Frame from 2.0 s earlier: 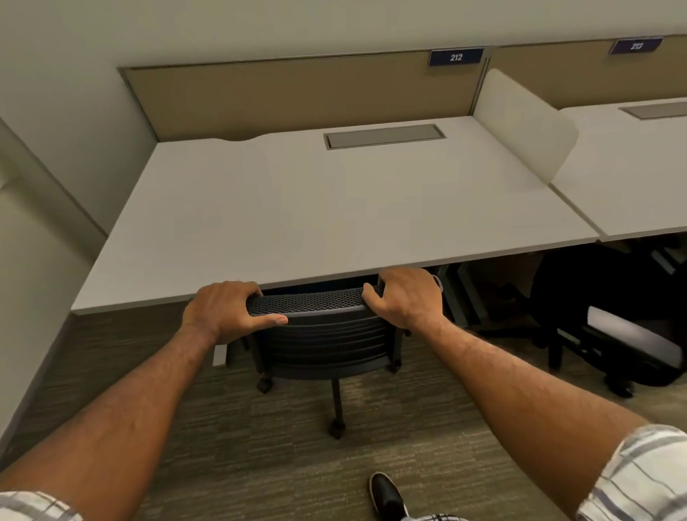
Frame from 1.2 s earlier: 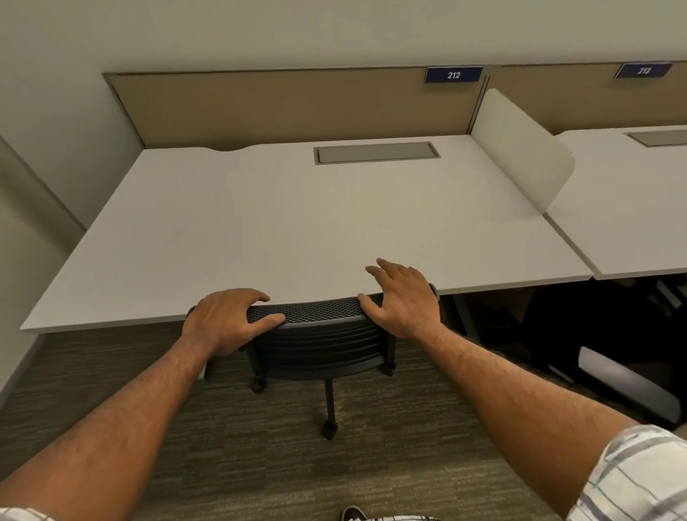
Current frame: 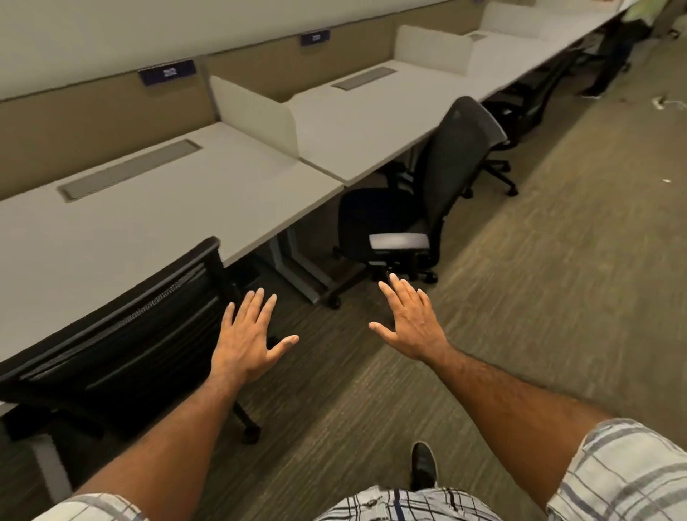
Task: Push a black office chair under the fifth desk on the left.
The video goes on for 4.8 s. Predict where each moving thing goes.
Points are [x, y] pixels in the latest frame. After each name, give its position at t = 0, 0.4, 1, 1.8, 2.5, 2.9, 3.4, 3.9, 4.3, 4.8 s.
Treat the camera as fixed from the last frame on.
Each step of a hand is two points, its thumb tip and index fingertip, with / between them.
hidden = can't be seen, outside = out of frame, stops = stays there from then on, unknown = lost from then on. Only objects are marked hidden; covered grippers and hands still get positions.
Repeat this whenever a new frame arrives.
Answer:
black mesh-back office chair: [419, 204] [419, 204] [419, 204] [419, 204] [430, 192] [445, 186] [461, 177] [482, 160] [493, 139] [494, 117]
left hand: [299, 331]/[274, 293] [411, 295]/[383, 263] [500, 230]/[469, 211] [497, 129]/[465, 125] [497, 129]/[468, 127] [502, 120]/[470, 126] [505, 122]/[485, 144] [514, 119]/[489, 139] [512, 108]/[483, 126] [497, 99]/[470, 114]
right hand: [375, 324]/[388, 284] [486, 301]/[498, 266] [563, 231]/[564, 202] [528, 134]/[517, 116] [494, 98]/[477, 84] [471, 110]/[454, 103] [484, 110]/[477, 119] [493, 107]/[492, 112] [501, 99]/[496, 107] [494, 91]/[489, 102]

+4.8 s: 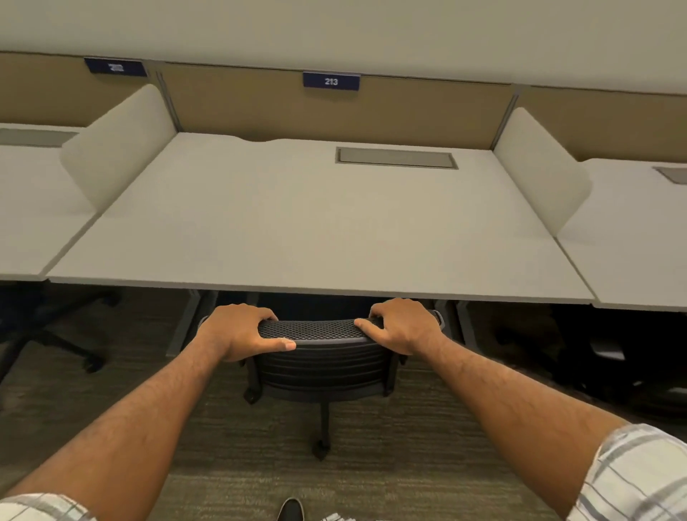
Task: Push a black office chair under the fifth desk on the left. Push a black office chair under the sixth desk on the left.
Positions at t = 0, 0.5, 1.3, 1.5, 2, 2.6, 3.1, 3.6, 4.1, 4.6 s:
black mesh-back office chair: [324, 365] [333, 345] [341, 339] [436, 328] stops
black mesh-back office chair: [628, 360] [628, 360] [628, 360] [628, 360] [628, 360] [628, 360] [628, 360] [628, 360] [628, 360] outside
left hand: [296, 341]/[283, 321] [309, 307]/[297, 294] [325, 299]/[314, 287] [344, 312]/[340, 277] [444, 407]/[451, 351] outside/[629, 454] outside outside outside outside
right hand: [355, 319]/[376, 325] [367, 293]/[387, 303] [391, 285]/[404, 274] [399, 306]/[415, 285] [489, 421]/[522, 394] outside outside outside outside outside

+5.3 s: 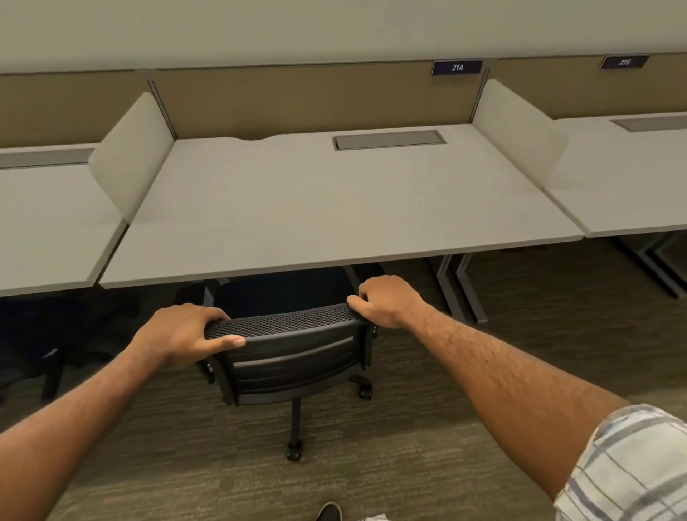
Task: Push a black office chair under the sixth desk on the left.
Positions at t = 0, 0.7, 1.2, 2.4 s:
black mesh-back office chair: [292, 354] [361, 343] [371, 315] [381, 271]
left hand: [241, 338]/[235, 319] [343, 298]/[322, 301] [351, 275]/[329, 273] [350, 235]/[330, 231]
right hand: [348, 295]/[371, 313] [427, 280]/[441, 290] [428, 253]/[446, 269] [428, 225]/[427, 202]

